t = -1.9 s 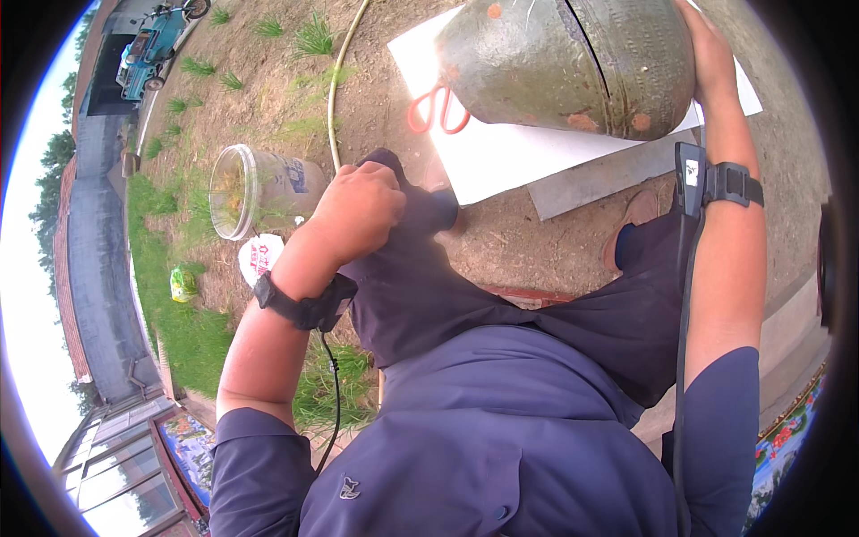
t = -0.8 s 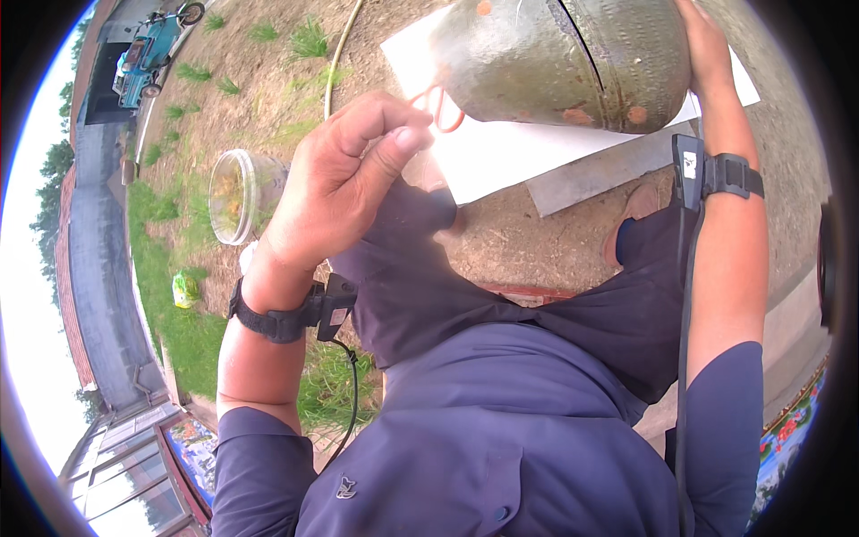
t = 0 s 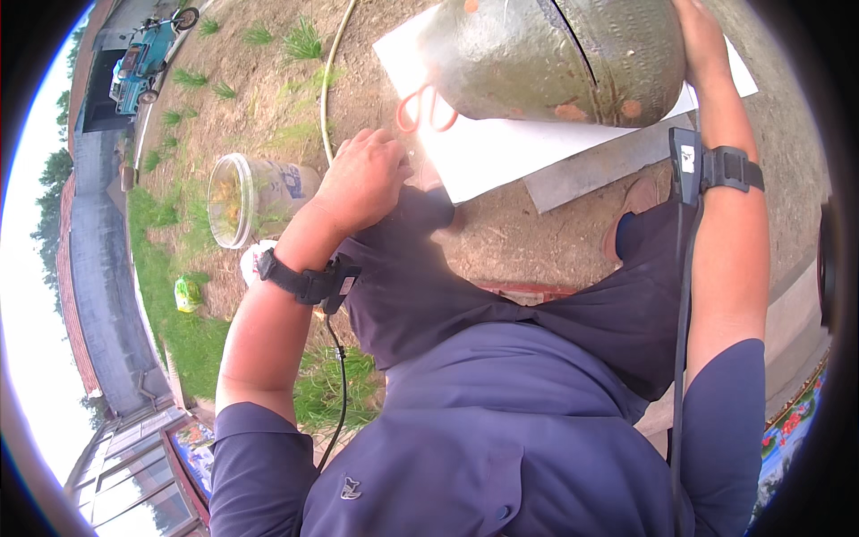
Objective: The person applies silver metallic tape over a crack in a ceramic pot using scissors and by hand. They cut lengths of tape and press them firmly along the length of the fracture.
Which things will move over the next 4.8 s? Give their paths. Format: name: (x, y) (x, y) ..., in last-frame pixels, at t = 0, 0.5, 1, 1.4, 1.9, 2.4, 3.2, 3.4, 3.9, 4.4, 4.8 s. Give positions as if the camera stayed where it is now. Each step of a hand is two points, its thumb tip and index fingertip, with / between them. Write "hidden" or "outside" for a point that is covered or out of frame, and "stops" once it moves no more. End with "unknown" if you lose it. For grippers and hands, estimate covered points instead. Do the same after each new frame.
cracked olive-green ceramic pot: (557, 54) (561, 57) (561, 62) (565, 49) (568, 45) (570, 43) (576, 42) (571, 40) (577, 39) (564, 38) (568, 38)
left hand: (405, 177)/(396, 172) (395, 106)/(386, 127) (348, 169)/(342, 171) (324, 252)/(321, 246) (315, 240)/(309, 240) (319, 239)/(313, 243) (331, 244)/(329, 245) (332, 241)/(331, 242) (315, 231)/(318, 228) (314, 145)/(330, 161) (446, 55)/(442, 44)

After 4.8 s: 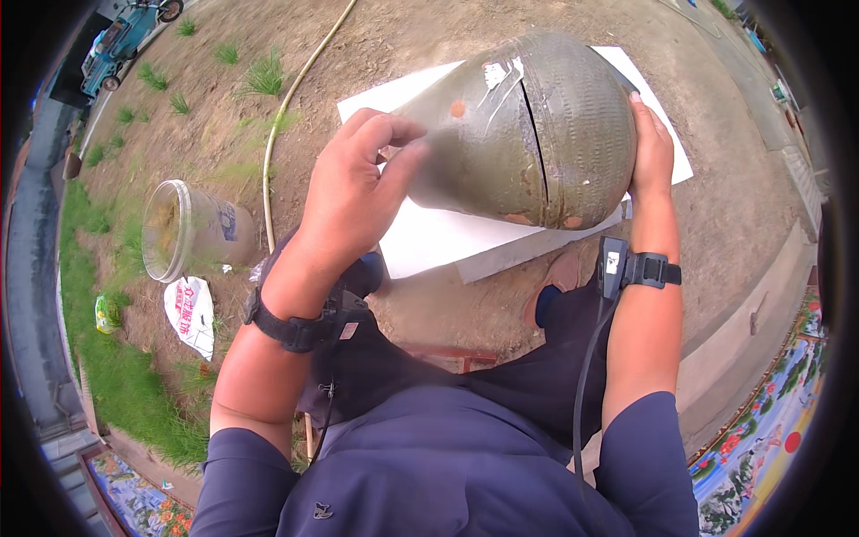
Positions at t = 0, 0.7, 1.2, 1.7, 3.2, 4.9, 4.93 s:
left hand: (418, 147)/(416, 134) (478, 91)/(474, 81) (482, 92)/(477, 74) (491, 81)/(487, 69) (501, 83)/(496, 74) (256, 62)/(258, 67) (258, 68)/(262, 73)

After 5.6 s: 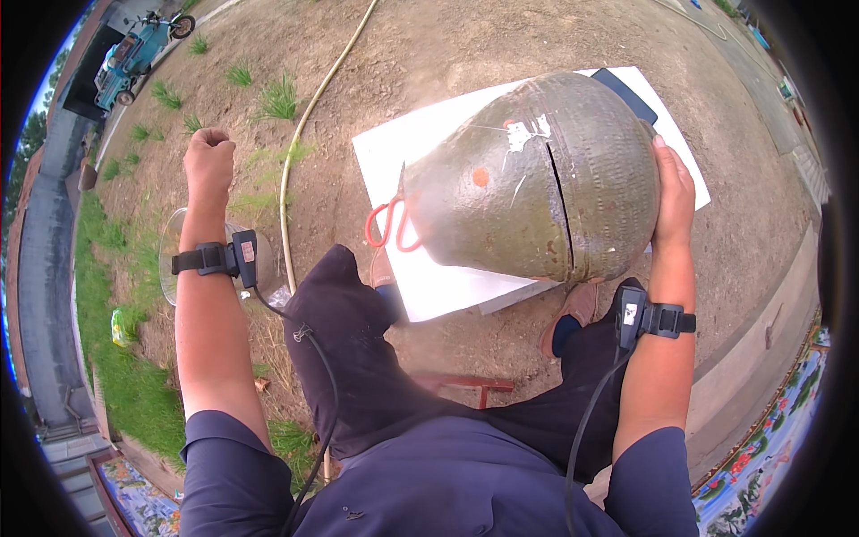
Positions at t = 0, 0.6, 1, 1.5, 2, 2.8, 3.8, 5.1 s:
left hand: (224, 141)/(226, 134) (231, 123)/(238, 141) (238, 123)/(245, 134) (250, 128)/(244, 131) (250, 131)/(246, 125) (258, 128)/(258, 120) (259, 123)/(257, 116) (261, 119)/(259, 109)

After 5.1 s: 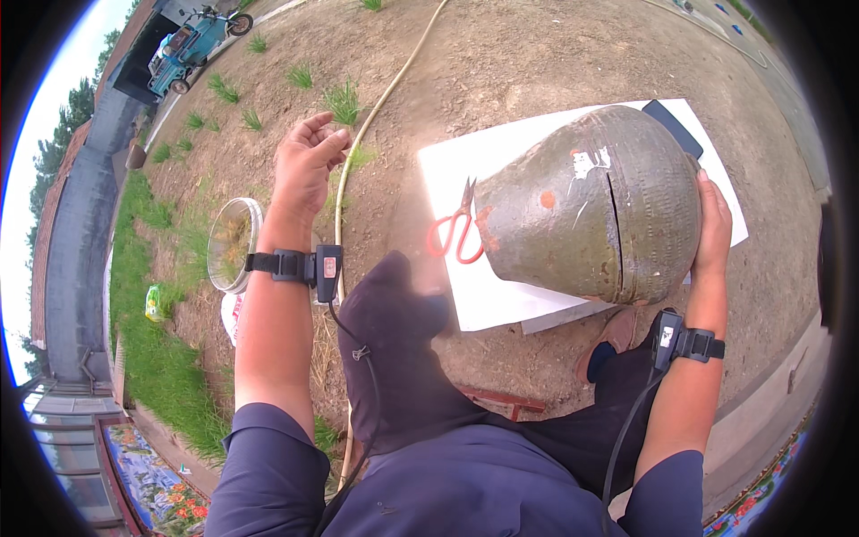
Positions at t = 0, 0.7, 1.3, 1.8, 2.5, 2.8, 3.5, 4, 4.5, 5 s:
cracked olive-green ceramic pot: (592, 205) (591, 206) (591, 205) (588, 204) (586, 203) (586, 202) (586, 200) (583, 198) (573, 193) (565, 194)
left hand: (336, 121)/(333, 112) (342, 126)/(341, 115) (340, 123)/(344, 113) (347, 125)/(341, 113) (399, 137)/(401, 130) (484, 207)/(473, 167) (494, 217)/(478, 186) (516, 244)/(485, 203) (512, 247)/(486, 216) (505, 214)/(475, 173)
right hand: (705, 169)/(685, 174) (706, 169)/(686, 172) (705, 169)/(685, 174) (704, 167)/(685, 171) (700, 166)/(681, 168) (699, 161)/(681, 166) (703, 175)/(694, 178) (688, 164)/(685, 164) (656, 170)/(672, 139) (637, 173)/(662, 134)

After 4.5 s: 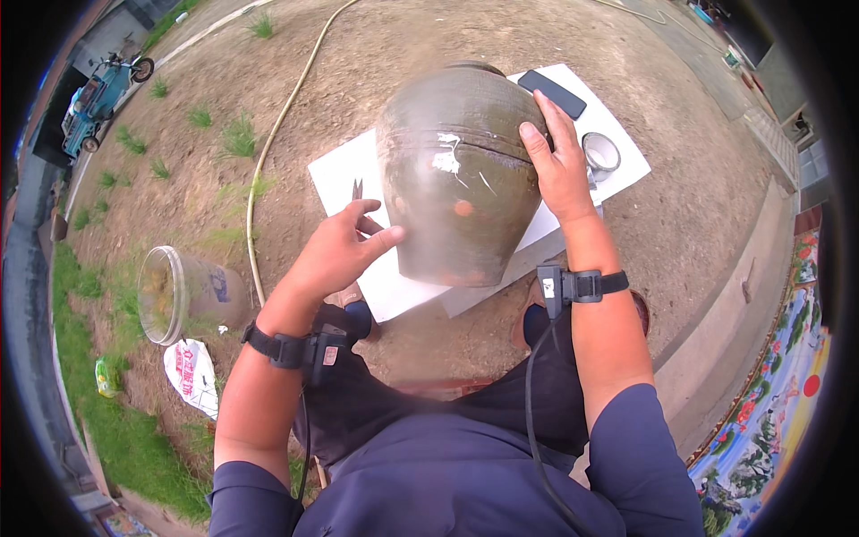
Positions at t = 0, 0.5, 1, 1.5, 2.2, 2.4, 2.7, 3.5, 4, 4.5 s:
cracked olive-green ceramic pot: (459, 172) (454, 173) (429, 178) stops
red-handled scissors: (357, 199) (357, 199) (357, 199) (357, 199) (357, 199) (357, 199) (357, 199) (357, 199) (357, 199) (361, 248)
left hand: (399, 230)/(375, 210) (386, 201)/(357, 172) (345, 182)/(361, 184) (337, 177)/(354, 180) (327, 176)/(352, 183) (324, 177)/(351, 183) (318, 173)/(346, 181) (324, 179)/(348, 185) (350, 230)/(344, 228) (351, 236)/(348, 223)
right hand: (524, 125)/(539, 96) (505, 133)/(528, 93) (505, 136)/(506, 104) (512, 134)/(507, 106) (509, 135)/(505, 108) (509, 137)/(506, 109) (511, 138)/(508, 110) (511, 137)/(510, 111) (625, 114)/(624, 101) (620, 155)/(632, 145)

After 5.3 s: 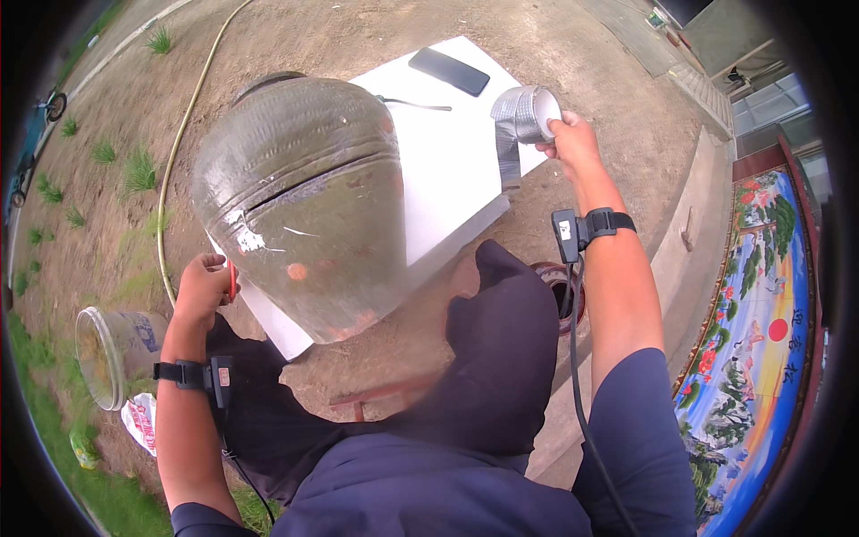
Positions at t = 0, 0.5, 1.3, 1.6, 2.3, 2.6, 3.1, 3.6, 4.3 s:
red-handled scissors: (231, 275) (137, 372) (402, 498) (260, 495) (194, 313) (187, 281) (197, 272) (196, 270) (191, 327)
roll of silver metallic tape: (526, 115) (678, 112) hidden (743, 257) (534, 174) (512, 159) (511, 157) (506, 156) (529, 152)
left hand: (236, 267)/(227, 261) (191, 277)/(181, 270) (455, 422)/(427, 318) (344, 390)/(310, 304) (268, 240)/(220, 207) (260, 238)/(212, 212) (268, 244)/(220, 215) (263, 243)/(216, 215) (292, 250)/(243, 210)
right hand: (551, 119)/(545, 116) (692, 87)/(687, 59) unknown

